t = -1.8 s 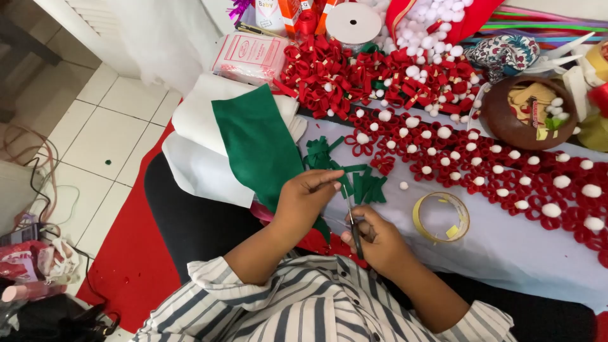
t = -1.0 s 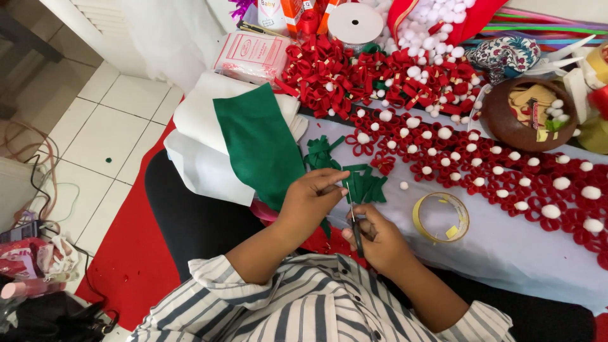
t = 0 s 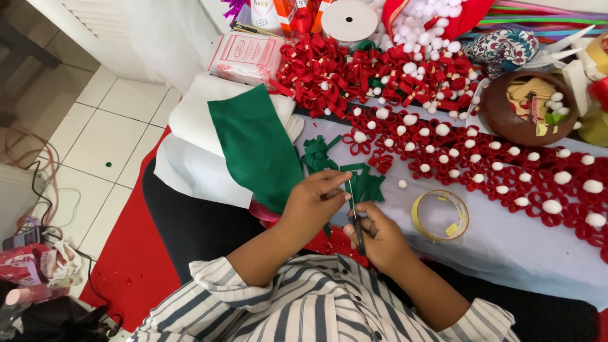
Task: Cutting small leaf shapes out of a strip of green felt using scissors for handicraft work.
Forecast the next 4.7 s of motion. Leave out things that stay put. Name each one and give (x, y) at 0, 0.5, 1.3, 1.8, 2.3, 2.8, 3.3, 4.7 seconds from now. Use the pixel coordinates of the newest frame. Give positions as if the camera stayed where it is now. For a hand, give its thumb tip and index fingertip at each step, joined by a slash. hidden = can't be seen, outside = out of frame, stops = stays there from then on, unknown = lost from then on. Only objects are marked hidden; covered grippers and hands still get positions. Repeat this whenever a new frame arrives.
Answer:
black-handled scissors: (356, 223) (356, 222) (355, 224) (347, 242) (341, 245) (341, 240) (368, 243) (368, 238)
tiny green felt snippet: (348, 188) (347, 189) (336, 172) (304, 132) (319, 129) (310, 123) hidden hidden
left hand: (346, 195)/(351, 173) (348, 195)/(350, 172) (333, 186)/(336, 156) (304, 144)/(305, 112) (311, 138)/(322, 113) (302, 133)/(311, 106) (351, 174)/(360, 167) (237, 128)/(239, 107)
right hand: (346, 227)/(349, 213) (346, 227)/(350, 214) (347, 235)/(348, 220) (341, 256)/(339, 237) (338, 264)/(338, 243) (338, 261)/(340, 237) (354, 267)/(359, 234) (352, 258)/(359, 225)

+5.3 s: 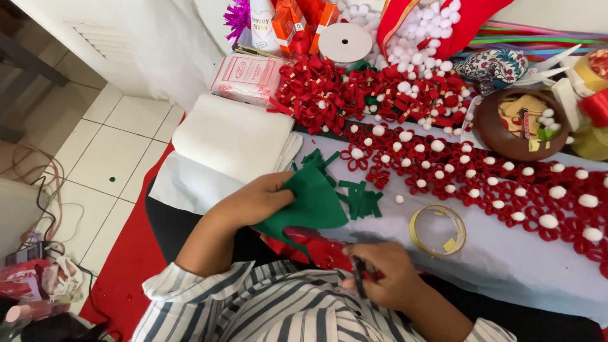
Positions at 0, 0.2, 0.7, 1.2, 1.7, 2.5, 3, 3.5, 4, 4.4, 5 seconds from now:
black-handled scissors: (356, 267) (408, 229) (410, 190) (393, 189) (386, 210) (338, 181) (336, 186) (335, 185) (337, 182) (381, 173) (427, 256)
long green felt strip: (306, 204) (317, 210) (326, 228) (302, 213) (280, 208) (275, 219) (279, 224) (275, 222) (279, 220) (279, 220) (267, 212)
left hand: (288, 197)/(304, 196) (304, 202)/(310, 207) (327, 205)/(327, 225) (314, 203)/(331, 208) (310, 205)/(307, 220) (308, 207)/(325, 212) (308, 213)/(328, 214) (309, 212)/(326, 213) (309, 214)/(329, 214) (307, 210)/(329, 211) (296, 206)/(312, 206)
right hand: (342, 286)/(346, 253) (387, 233)/(414, 226) (411, 209)/(410, 183) (396, 207)/(395, 181) (379, 230)/(376, 197) (326, 196)/(332, 173) (331, 196)/(337, 177) (335, 196)/(337, 175) (341, 195)/(337, 173) (370, 193)/(377, 163) (414, 272)/(418, 246)

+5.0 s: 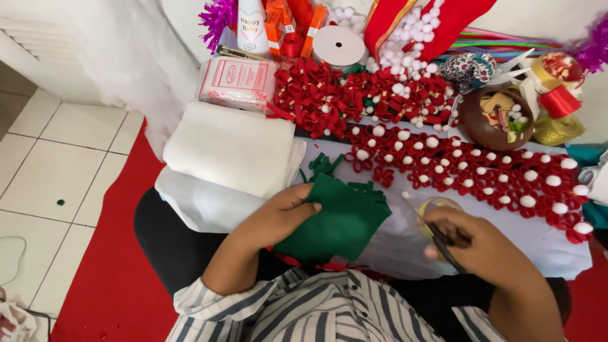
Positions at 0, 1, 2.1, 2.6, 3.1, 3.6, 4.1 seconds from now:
black-handled scissors: (435, 236) (409, 258) (410, 257) (408, 256) (404, 258) (400, 256) (397, 254)
long green felt strip: (337, 219) (362, 227) (360, 227) (358, 228) stops
left hand: (314, 209)/(330, 206) (338, 219)/(352, 213) (334, 212)/(351, 198) (334, 213)/(350, 200) (337, 216)/(353, 203) stops
right hand: (427, 252)/(424, 228) (411, 279)/(401, 257) (409, 276)/(396, 253) (409, 275)/(395, 251) (403, 278)/(390, 255) (396, 275)/(386, 252) (394, 271)/(385, 251)

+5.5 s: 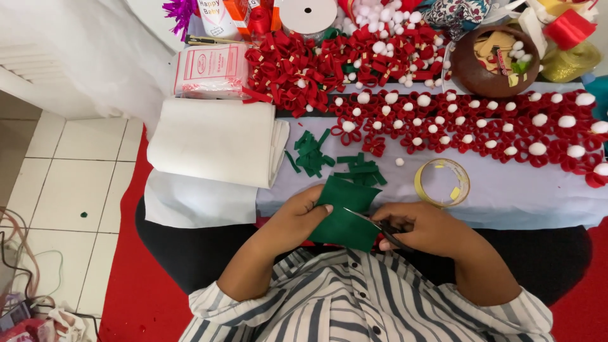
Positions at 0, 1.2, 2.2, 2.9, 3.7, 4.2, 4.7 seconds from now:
black-handled scissors: (380, 227) (374, 226) (366, 231) (368, 230) (399, 237) (430, 157) (413, 145)
long green felt strip: (344, 215) (350, 216) (350, 225) (356, 224) (216, 165) (245, 176) (245, 176)
small green felt rectangle: hidden hidden hidden hidden (199, 69) (333, 128) (366, 161)
left hand: (327, 202)/(346, 190) (336, 213)/(335, 162) (338, 226)/(356, 202) (339, 228)/(357, 199) (174, 112)/(186, 69) (317, 145)/(325, 116) (332, 163)/(342, 140)
right hand: (380, 245)/(372, 224) (373, 241)/(364, 220) (365, 248)/(359, 227) (369, 248)/(359, 228) (400, 255)/(386, 235) (398, 182)/(417, 135) (390, 162)/(409, 128)

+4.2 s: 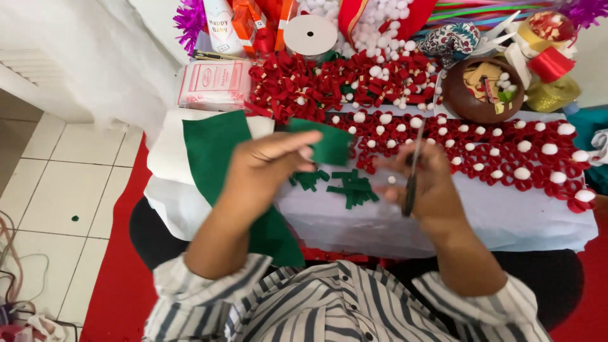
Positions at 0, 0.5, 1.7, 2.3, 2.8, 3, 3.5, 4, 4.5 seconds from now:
black-handled scissors: (412, 176) (399, 166) (389, 182) (387, 198) (372, 216) (371, 216) (383, 212) (406, 189) (390, 199)
small green felt rectangle: (323, 143) (355, 178) (317, 156) (344, 174) (337, 180) (340, 192) (325, 196) (365, 209) (360, 209)
left hand: (308, 158)/(316, 132) (323, 178)/(333, 157) (318, 176)/(322, 141) (339, 187)/(340, 143) (331, 185)/(343, 168) (343, 189)/(349, 177) (338, 186)/(344, 192) (346, 217)/(360, 217) (361, 214)/(361, 209)
right hand: (382, 197)/(402, 156) (378, 181)/(396, 150) (374, 197)/(376, 173) (373, 216)/(374, 188) (363, 234)/(362, 218) (363, 234)/(362, 216) (367, 224)/(369, 196) (385, 201)/(397, 187) (371, 208)/(381, 194)

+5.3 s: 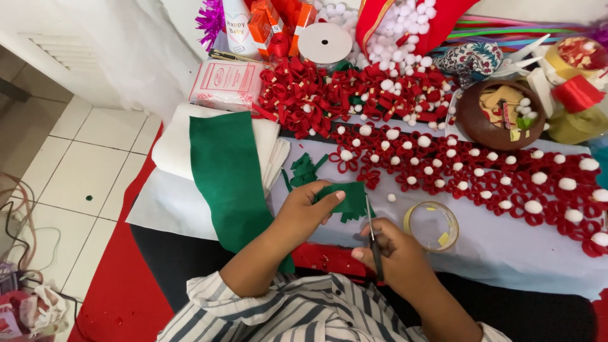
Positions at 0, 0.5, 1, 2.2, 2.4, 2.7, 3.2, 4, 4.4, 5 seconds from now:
small green felt rectangle: (344, 198) (349, 203) (350, 206) (348, 203) (350, 209) (352, 212) (351, 209) (346, 204) stops
left hand: (339, 197)/(342, 200) (342, 202)/(343, 210) (345, 207)/(347, 213) (342, 203)/(343, 210) (344, 208)/(345, 213) (347, 212)/(347, 218) (345, 209)/(346, 212) (340, 203)/(345, 207) stops
right hand: (357, 253)/(363, 239) (355, 250)/(363, 240) (355, 249)/(363, 241) (354, 247)/(362, 240) (355, 246)/(361, 238) (355, 245)/(363, 235) (360, 239)/(369, 232) (348, 254)/(356, 245) stops

